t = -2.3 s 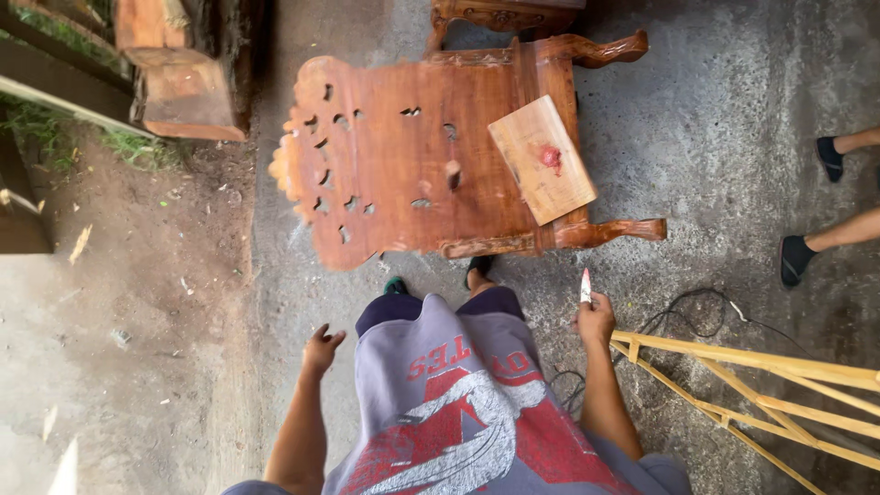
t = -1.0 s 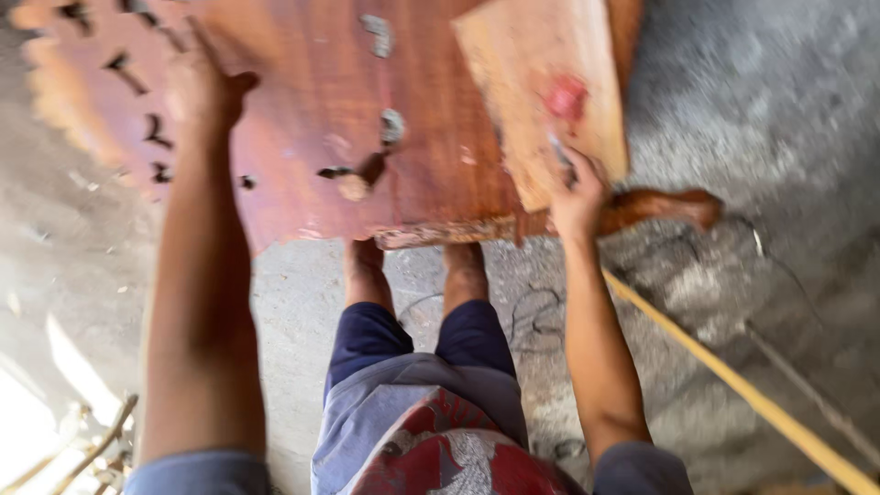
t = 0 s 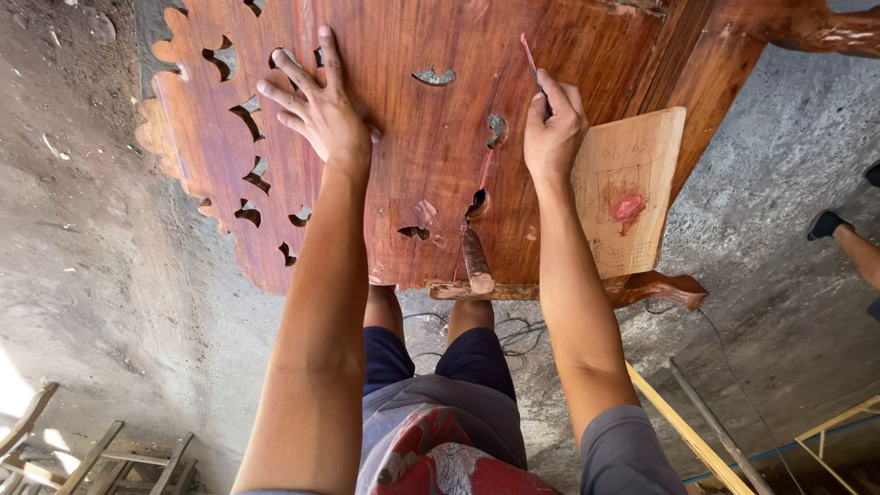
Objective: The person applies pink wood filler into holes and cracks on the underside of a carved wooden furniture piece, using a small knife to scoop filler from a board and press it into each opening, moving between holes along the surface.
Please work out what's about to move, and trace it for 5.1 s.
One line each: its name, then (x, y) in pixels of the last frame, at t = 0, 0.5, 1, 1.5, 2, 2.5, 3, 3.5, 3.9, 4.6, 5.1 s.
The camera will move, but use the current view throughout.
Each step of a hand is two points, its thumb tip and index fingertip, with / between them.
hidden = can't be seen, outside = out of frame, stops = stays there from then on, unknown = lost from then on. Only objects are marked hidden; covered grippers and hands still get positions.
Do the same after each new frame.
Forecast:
small filler knife: (538, 80) (523, 72) (535, 73) (532, 52) (532, 69) (541, 50) (539, 48) (536, 45) (535, 80) (535, 82) (533, 57)
left hand: (316, 114)/(320, 18) (355, 130)/(319, 37) (357, 136)/(316, 34) (369, 144)/(315, 37) (369, 143)/(316, 38) (369, 143)/(314, 33) stops
right hand: (540, 87)/(542, 60) (523, 87)/(526, 58) (541, 87)/(536, 58) (542, 72)/(538, 40) (547, 84)/(533, 56) (554, 72)/(547, 42) (548, 71)/(541, 43) (545, 67)/(533, 40) (538, 105)/(532, 85) (545, 106)/(538, 82) (544, 78)/(531, 48)

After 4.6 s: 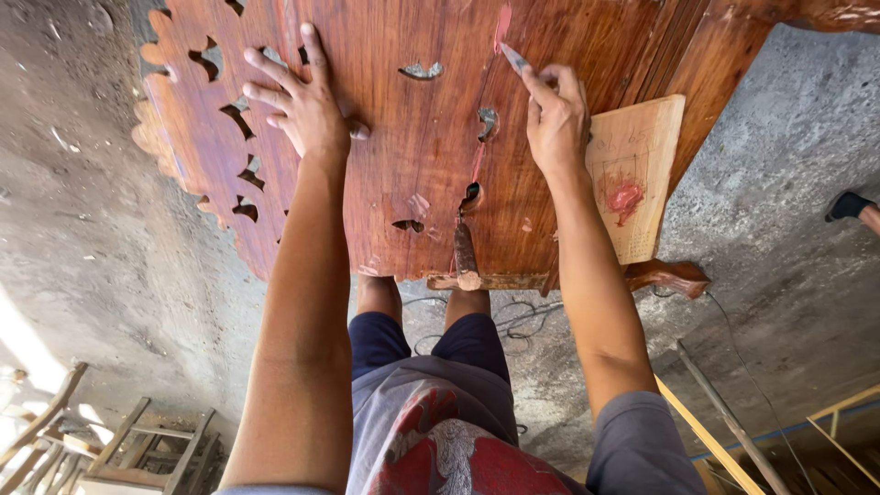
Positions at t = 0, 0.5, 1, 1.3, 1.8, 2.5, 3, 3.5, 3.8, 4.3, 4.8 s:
small filler knife: (528, 71) (526, 46) (521, 80) (534, 44) (508, 97) (530, 98) (533, 29) (517, 89) (521, 83) (545, 41) (536, 70)
left hand: (365, 135)/(298, 26) (365, 136)/(299, 26) (363, 137)/(298, 27) (360, 135)/(297, 24) (362, 135)/(298, 26) (363, 136)/(299, 32) (362, 135)/(299, 28) (364, 133)/(302, 31) (364, 135)/(303, 31) (364, 136)/(305, 34) (362, 139)/(308, 41)
right hand: (539, 97)/(531, 72) (537, 67)/(523, 37) (533, 95)/(522, 77) (545, 72)/(538, 39) (518, 117)/(505, 97) (528, 107)/(518, 97) (547, 52)/(542, 17) (534, 103)/(517, 86) (538, 90)/(525, 77) (567, 43)/(553, 29) (549, 81)/(536, 68)

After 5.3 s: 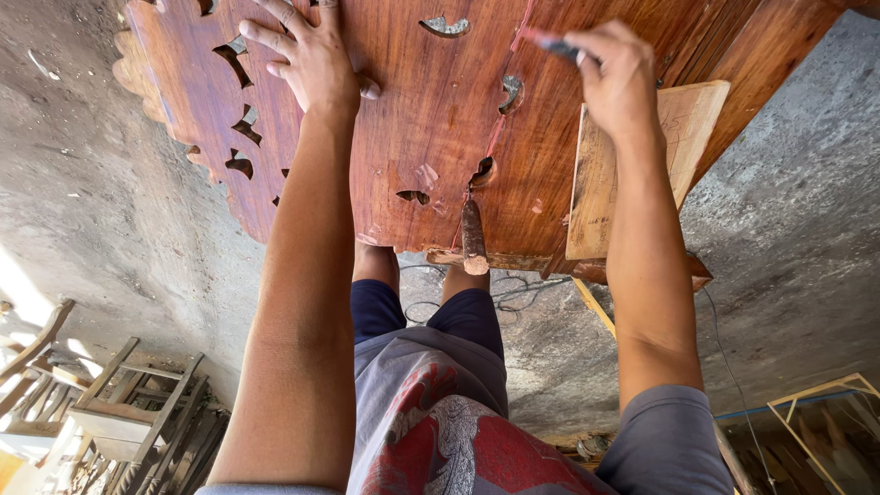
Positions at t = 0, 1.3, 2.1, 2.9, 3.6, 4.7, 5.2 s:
small filler knife: (561, 48) (557, 45) (608, 251) (553, 183) (517, 84) (530, 78) (539, 101)
left hand: (372, 98)/outside (369, 96)/outside (349, 71)/outside (327, 106)/(227, 24) (348, 119)/(254, 39) (341, 115)/(251, 37) (342, 103)/(251, 31)
right hand: (585, 48)/(573, 28) (559, 60)/(541, 59) (603, 248)/(616, 237) (550, 195)/(561, 177) (511, 108)/(514, 86) (536, 104)/(535, 84) (539, 131)/(543, 109)

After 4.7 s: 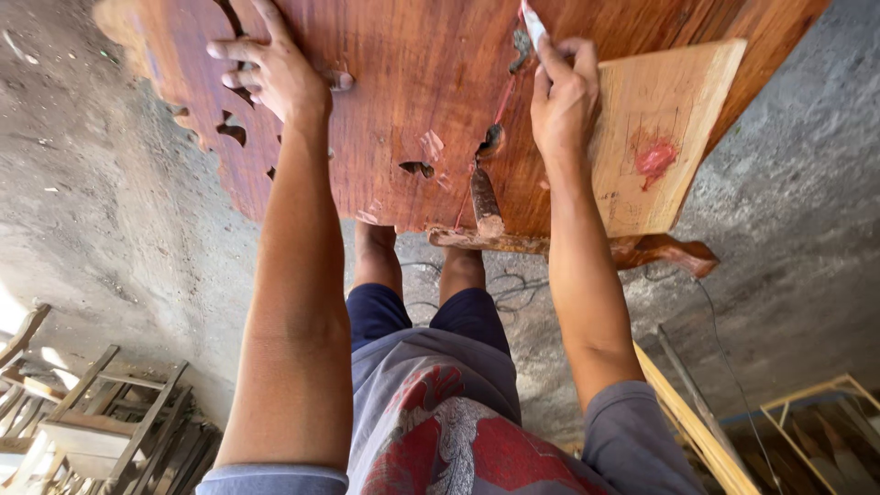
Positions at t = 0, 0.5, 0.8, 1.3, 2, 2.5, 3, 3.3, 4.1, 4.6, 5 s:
small filler knife: (539, 37) (550, 59) (539, 97) (538, 49) (527, 55) (532, 52) (530, 56) (531, 53) (540, 31) (548, 48) (531, 53)
left hand: (336, 86)/outside (338, 72)/outside (375, 53)/outside (378, 52)/outside (390, 60)/outside (387, 62)/outside (381, 62)/outside (377, 60)/outside (381, 67)/outside (376, 66)/outside (373, 63)/outside
right hand: (544, 66)/(544, 43) (549, 93)/(553, 68) (544, 113)/(547, 90) (540, 72)/(545, 40) (537, 87)/(534, 54) (540, 79)/(537, 49) (540, 86)/(538, 54) (539, 85)/(535, 53) (547, 62)/(542, 35) (553, 78)/(547, 48) (547, 86)/(542, 50)

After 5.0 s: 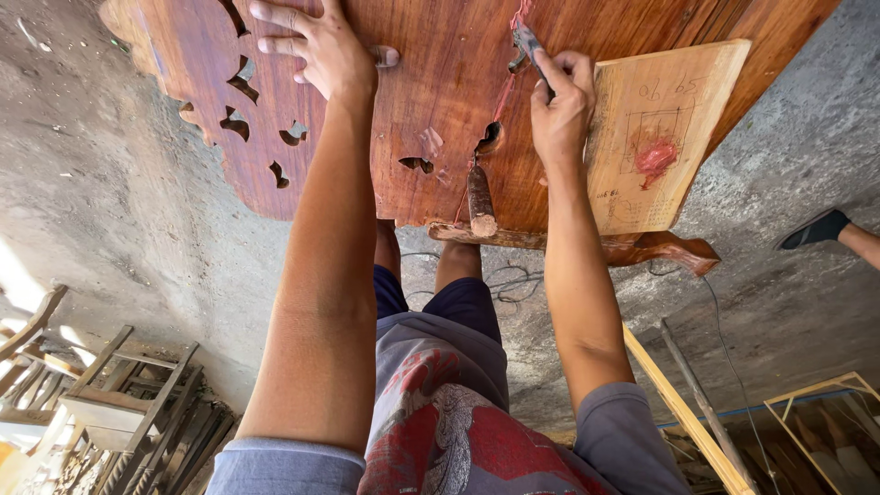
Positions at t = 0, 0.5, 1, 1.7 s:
small filler knife: (532, 51) (542, 59) (552, 37) (536, 46)
left hand: (376, 58)/outside (361, 48)/outside (354, 47)/outside (383, 61)/outside
right hand: (547, 84)/(542, 48) (555, 89)/(552, 58) (558, 67)/(553, 33) (555, 69)/(543, 44)

